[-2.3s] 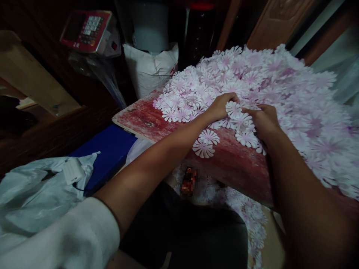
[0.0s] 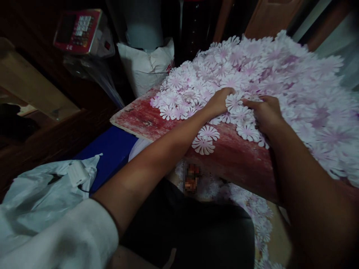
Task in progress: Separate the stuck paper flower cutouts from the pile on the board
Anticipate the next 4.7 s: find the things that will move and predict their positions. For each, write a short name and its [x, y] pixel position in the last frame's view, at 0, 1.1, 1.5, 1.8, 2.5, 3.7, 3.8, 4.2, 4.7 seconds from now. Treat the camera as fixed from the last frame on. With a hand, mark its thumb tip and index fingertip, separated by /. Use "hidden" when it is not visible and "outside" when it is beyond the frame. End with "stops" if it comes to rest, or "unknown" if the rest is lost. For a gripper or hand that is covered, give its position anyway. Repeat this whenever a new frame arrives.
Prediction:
left hand: [245, 101]/[235, 102] [239, 103]/[233, 102] stops

